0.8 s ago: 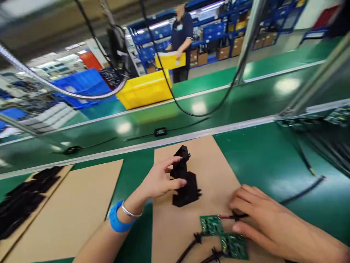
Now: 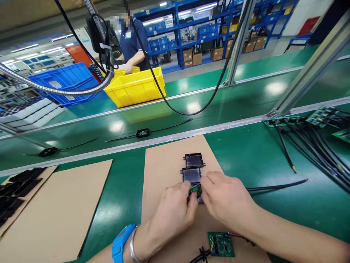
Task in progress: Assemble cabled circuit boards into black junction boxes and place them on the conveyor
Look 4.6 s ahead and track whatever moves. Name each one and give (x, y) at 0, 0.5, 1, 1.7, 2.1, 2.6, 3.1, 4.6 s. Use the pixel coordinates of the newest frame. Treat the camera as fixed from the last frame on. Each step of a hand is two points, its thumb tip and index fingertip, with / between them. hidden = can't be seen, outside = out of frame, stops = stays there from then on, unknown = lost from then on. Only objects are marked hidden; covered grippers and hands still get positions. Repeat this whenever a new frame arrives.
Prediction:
green circuit board with cables: (195, 191) (192, 190) (195, 190) (195, 192) (196, 193) (197, 193) (197, 195) (194, 184)
black junction box: (197, 196) (193, 192) (195, 190) (196, 191) (198, 192) (198, 193) (198, 195) (195, 186)
left hand: (193, 194)/(193, 198) (192, 206)/(191, 182) (190, 203)/(190, 185) (182, 199)/(184, 201) (182, 193)/(185, 199) (179, 196)/(186, 194) (181, 199)/(186, 196) (196, 206)/(204, 198)
right hand: (208, 189)/(206, 194) (207, 192)/(201, 191) (202, 188)/(199, 191) (196, 190)/(197, 193) (195, 192)/(198, 193) (192, 196)/(192, 184) (193, 194)/(192, 181) (216, 189)/(216, 193)

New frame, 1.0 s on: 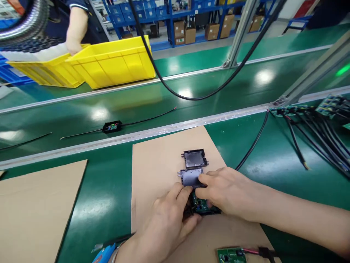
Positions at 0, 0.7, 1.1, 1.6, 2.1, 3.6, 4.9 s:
green circuit board with cables: (202, 203) (201, 204) (203, 205) (205, 206) (208, 213) (203, 199) (202, 197)
black junction box: (203, 205) (205, 206) (207, 207) (207, 208) (210, 216) (204, 201) (204, 199)
left hand: (193, 214)/(193, 191) (185, 212)/(187, 214) (184, 205)/(188, 212) (180, 207)/(188, 203) (183, 214)/(189, 209) (203, 222)/(211, 209) (191, 225)/(211, 205)
right hand: (208, 195)/(204, 199) (201, 198)/(201, 202) (199, 199)/(202, 201) (195, 205)/(195, 190) (198, 206)/(197, 189) (226, 198)/(228, 203) (226, 194)/(214, 196)

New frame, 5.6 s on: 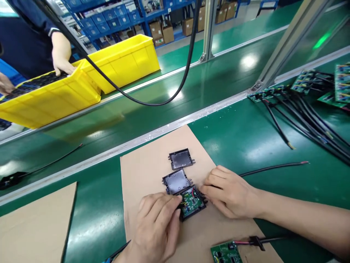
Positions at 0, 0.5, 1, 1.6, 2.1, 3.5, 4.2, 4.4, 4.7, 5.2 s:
green circuit board with cables: (191, 202) (189, 204) (167, 164) (112, 135) stops
green circuit board with cables: (226, 254) (226, 254) (226, 254) (226, 254) (205, 239) (181, 204) (180, 210) (179, 212) (178, 207) (178, 207)
black junction box: (191, 203) (190, 206) (167, 165) (112, 136) stops
black junction box: (177, 182) (177, 182) (177, 182) (176, 174) (172, 201) (174, 210) (179, 210) (177, 213) (177, 210) (178, 209)
left hand: (174, 214)/(182, 202) (159, 223)/(165, 218) (131, 177)/(133, 180) (183, 178)/(180, 155) outside/(203, 248) (173, 224)/(171, 197) (175, 220)/(173, 199) (175, 221)/(174, 203) (177, 223)/(173, 202) (182, 228)/(172, 201)
right hand: (211, 195)/(202, 193) (225, 191)/(217, 190) (209, 141)/(209, 144) (210, 182)/(211, 182) (224, 234)/(233, 243) (185, 207)/(186, 207) (187, 199)/(183, 203) (184, 200)/(183, 204) (184, 202)/(182, 202) (184, 204)/(183, 204)

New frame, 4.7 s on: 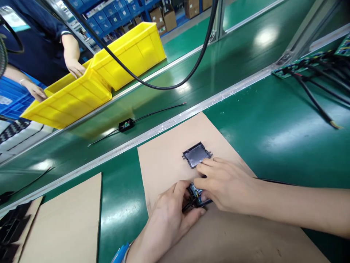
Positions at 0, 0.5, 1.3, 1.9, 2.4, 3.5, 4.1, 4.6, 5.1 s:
green circuit board with cables: (197, 195) (197, 194) (199, 193) (204, 197) (207, 190) stops
black junction box: (198, 197) (199, 196) (200, 196) (205, 199) (207, 193) stops
left hand: (198, 209)/(193, 189) (205, 214)/(191, 189) (181, 207)/(188, 207) (184, 199)/(189, 202) (201, 208)/(212, 202) (201, 215)/(208, 205) (196, 217)/(209, 209) (205, 217)/(209, 205) (208, 217)/(212, 205)
right hand: (204, 189)/(202, 190) (204, 192)/(203, 191) (205, 192)/(207, 193) (193, 191)/(189, 184) (216, 203)/(206, 186) (221, 183)/(232, 192) (222, 179)/(225, 185) (226, 178)/(228, 189) (226, 179)/(220, 185)

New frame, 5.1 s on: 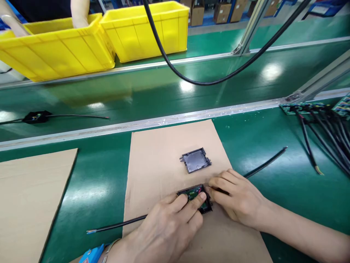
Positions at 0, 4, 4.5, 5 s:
green circuit board with cables: (195, 199) (69, 115) stops
black junction box: (196, 201) (69, 115) stops
left hand: (190, 228)/(196, 216) outside outside/(143, 241) (134, 255)/(146, 228)

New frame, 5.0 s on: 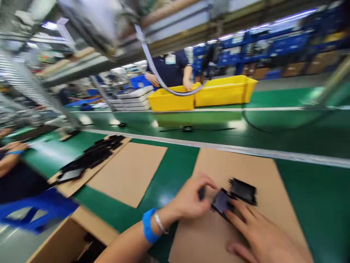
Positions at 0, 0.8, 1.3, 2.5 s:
black junction box: (243, 191) (255, 188) (272, 191) hidden
black junction box: (223, 203) (246, 217) (296, 202) hidden
black junction box: (202, 193) (217, 209) (228, 200) (275, 198)
left hand: (210, 204)/(222, 192) (215, 220)/(217, 198) (222, 195)/(219, 201) (305, 215)/(302, 212)
right hand: (235, 228)/(229, 218) (249, 212)/(243, 203) (283, 190)/(270, 196) unknown

